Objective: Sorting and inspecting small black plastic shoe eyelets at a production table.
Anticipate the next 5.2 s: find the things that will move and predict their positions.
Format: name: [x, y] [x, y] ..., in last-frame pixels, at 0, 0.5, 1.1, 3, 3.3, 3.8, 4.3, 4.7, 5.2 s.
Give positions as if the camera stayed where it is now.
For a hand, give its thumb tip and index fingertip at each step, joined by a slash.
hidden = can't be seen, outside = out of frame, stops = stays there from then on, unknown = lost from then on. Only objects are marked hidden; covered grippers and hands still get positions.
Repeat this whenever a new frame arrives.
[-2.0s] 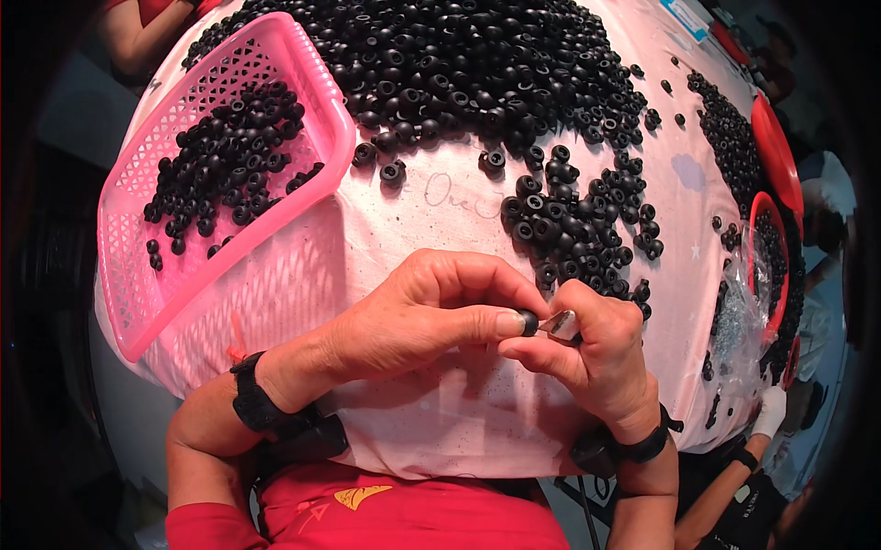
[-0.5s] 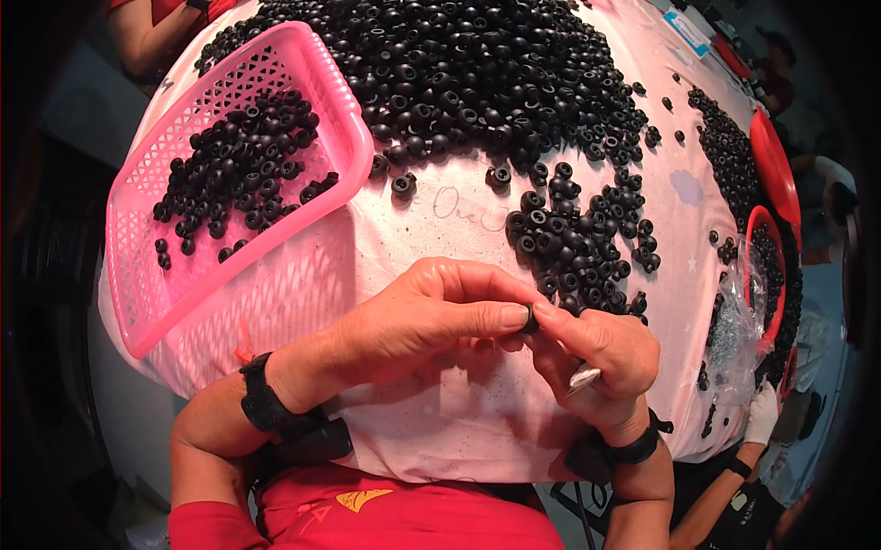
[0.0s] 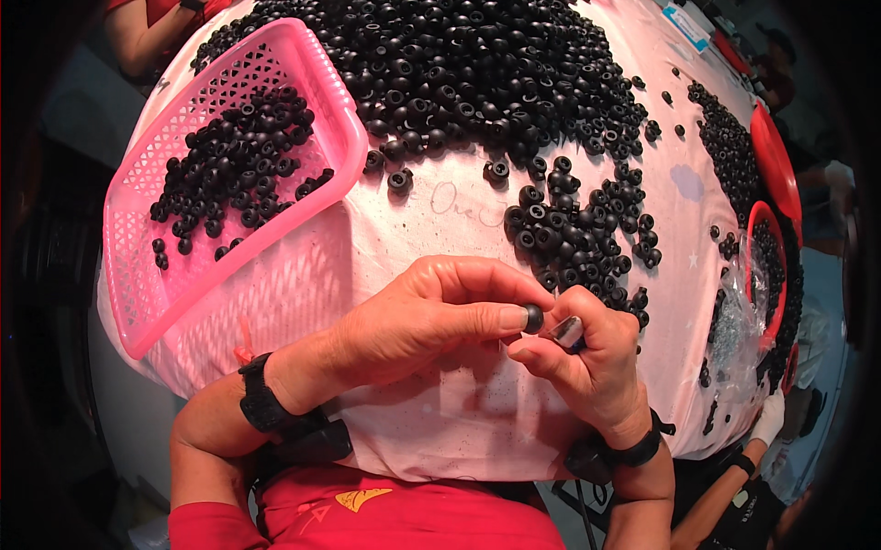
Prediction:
small metal trimming blade: [566, 331] [559, 328] [554, 334] [607, 339] [600, 355] [578, 389] [568, 325] [562, 325] [560, 327]
black plastic eyelet: [531, 319] [530, 325] [528, 323] [533, 314] [533, 316] [531, 299] [534, 317] stops
left hand: [520, 313]/[546, 295] [520, 324]/[542, 309] [517, 323]/[541, 311] [517, 291]/[541, 301] [520, 299]/[543, 298] [516, 297]/[538, 283] [517, 313]/[543, 299] stops
right hand: [507, 359]/[550, 331] [501, 359]/[552, 332] [498, 360]/[546, 334] [536, 334]/[549, 292] [531, 337]/[542, 297] [524, 354]/[540, 331] [506, 349]/[548, 328] stops

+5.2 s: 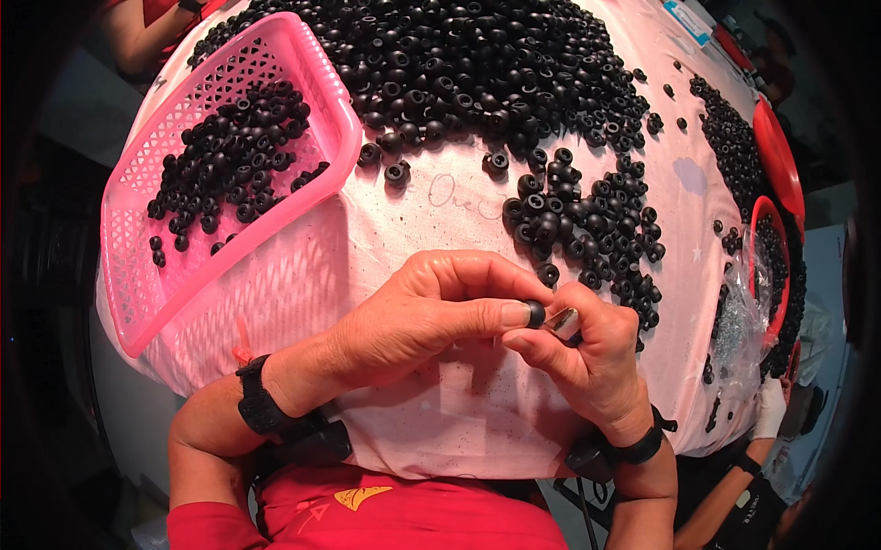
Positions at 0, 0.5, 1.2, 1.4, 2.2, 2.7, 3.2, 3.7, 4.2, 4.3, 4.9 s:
small metal trimming blade: [562, 323] [557, 324] [601, 341] [614, 324] [612, 306] [602, 271] [599, 278] [606, 328] [599, 368] stops
black plastic eyelet: [533, 315] [531, 313] [528, 310] [531, 317] [500, 274] hidden hidden hidden hidden hidden hidden
black plastic eyelet: hidden hidden hidden hidden hidden hidden hidden [537, 290] [540, 306] stops
left hand: [516, 314]/[541, 296] [518, 314]/[540, 297] [517, 304]/[524, 296] [515, 311]/[522, 303] [470, 272]/[492, 252] [249, 141]/[266, 93] [529, 242]/[540, 216] [524, 289]/[541, 272] [535, 310]/[549, 296] [534, 308]/[547, 292] [525, 300]/[537, 298]
right hand: [503, 346]/[545, 328] [503, 347]/[545, 329] [523, 342]/[549, 301] [536, 329]/[548, 307] [563, 286]/[568, 287] [578, 269]/[590, 250] [577, 277]/[582, 258] [541, 327]/[560, 277] [553, 330]/[554, 304] stops

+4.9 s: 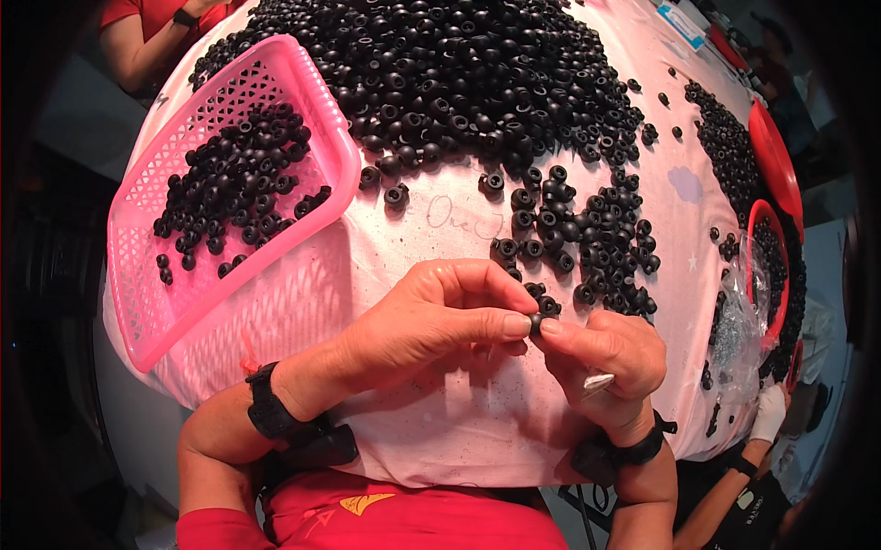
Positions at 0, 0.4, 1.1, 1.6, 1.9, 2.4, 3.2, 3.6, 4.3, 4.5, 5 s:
small metal trimming blade: [599, 382] [609, 377] [599, 391] [571, 335] [566, 335] [561, 336] [556, 339] stops
right hand: [545, 347]/[546, 323] [544, 351]/[548, 332] [541, 354]/[548, 335] [512, 361]/[552, 335] [509, 362]/[549, 335] [508, 364]/[547, 335] [510, 362]/[541, 335] [508, 366]/[539, 342] stops

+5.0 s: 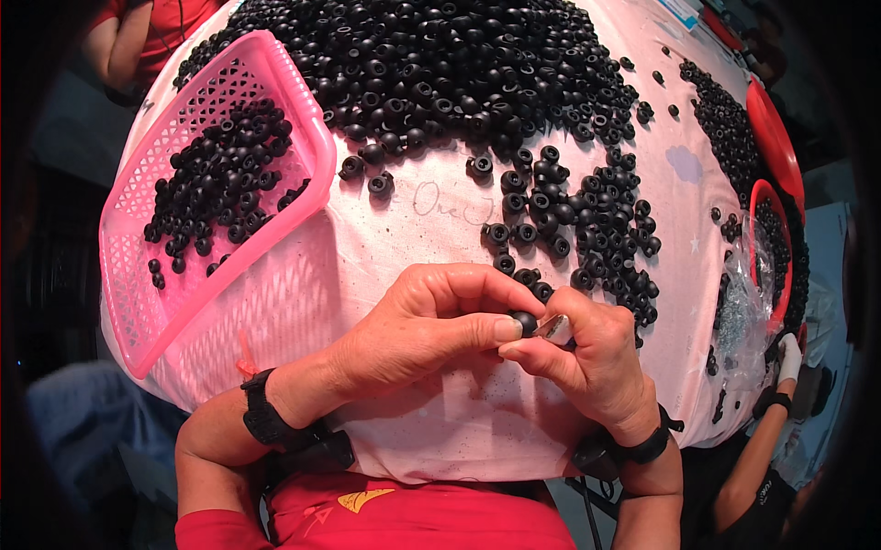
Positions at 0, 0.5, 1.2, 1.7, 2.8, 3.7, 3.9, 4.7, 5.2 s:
small metal trimming blade: [553, 329] [559, 331] [605, 342] [578, 392] [559, 325] [558, 324] [556, 325] [556, 331] [610, 329]
left hand: [513, 326]/[535, 309] [511, 318]/[534, 304] [508, 302]/[536, 302] [511, 311]/[536, 297] [516, 324]/[544, 303] [516, 319]/[539, 303] [515, 320]/[538, 303] [512, 316]/[535, 296] [518, 322]/[526, 314]
right hand: [502, 361]/[541, 329] [507, 354]/[541, 324] [530, 347]/[541, 299] [537, 349]/[538, 317] [501, 358]/[545, 330] [500, 353]/[545, 330] [499, 354]/[547, 333] [502, 350]/[537, 329] [540, 335]/[539, 312]

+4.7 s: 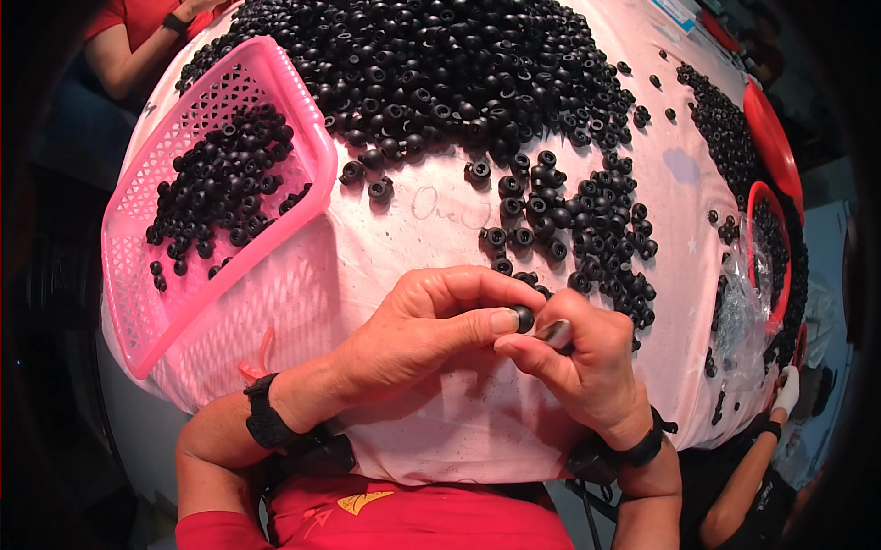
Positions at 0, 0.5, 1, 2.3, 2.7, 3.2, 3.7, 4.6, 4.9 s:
small metal trimming blade: [553, 333] [607, 331] [598, 338] [605, 326] [604, 316] [607, 331] [594, 361] [579, 384] [588, 368]
black plastic eyelet: [522, 319] [521, 335] [516, 326] [525, 336] [523, 350] [532, 319] [528, 313] [524, 316] [518, 310]
left hand: [510, 318]/[533, 299] [515, 324]/[523, 316] [504, 293]/[522, 320] [522, 313]/[527, 340] [532, 324]/[530, 360] [515, 306]/[540, 306] [516, 306]/[533, 308] [515, 298]/[541, 302] [510, 295]/[535, 294]
right hand: [500, 352]/[535, 331] [537, 337]/[537, 314] [527, 354]/[529, 312] [529, 341]/[531, 320] [540, 329]/[528, 321] [528, 345]/[543, 307] [530, 337]/[540, 302] [537, 341]/[537, 316] [522, 348]/[535, 329]

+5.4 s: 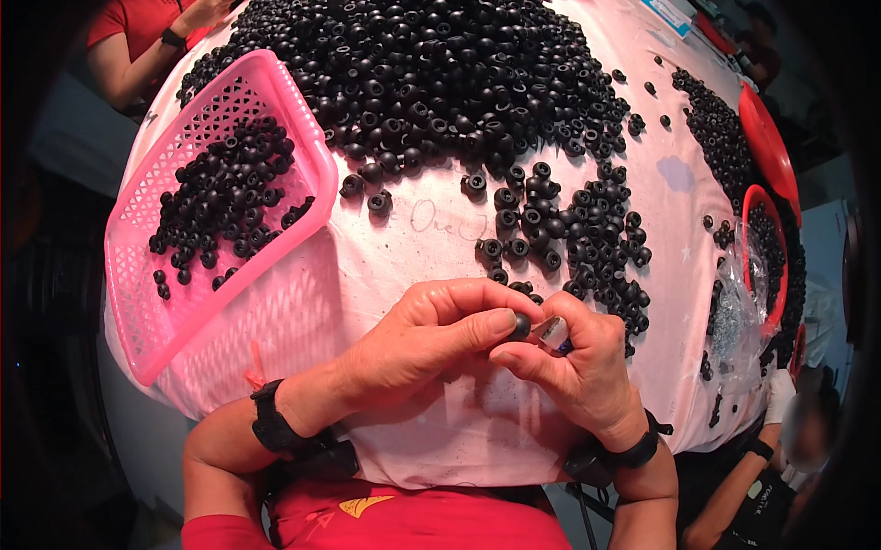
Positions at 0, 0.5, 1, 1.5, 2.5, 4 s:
small metal trimming blade: [552, 333] [583, 346] [597, 329] [588, 327] [587, 311] [608, 335]
black plastic eyelet: [518, 326] [517, 325] [515, 346] [510, 350] hidden hidden
black plastic eyelet: hidden hidden hidden hidden [538, 297] [531, 325]
left hand: [508, 315]/[536, 311] [507, 312]/[529, 311] [518, 319]/[525, 329] [512, 326]/[523, 341] [247, 189]/[257, 133] [515, 310]/[538, 305]
right hand: [494, 363]/[532, 335] [504, 355]/[539, 323] [529, 339]/[529, 327] [526, 335]/[522, 331] [536, 323]/[542, 290] [535, 342]/[542, 303]

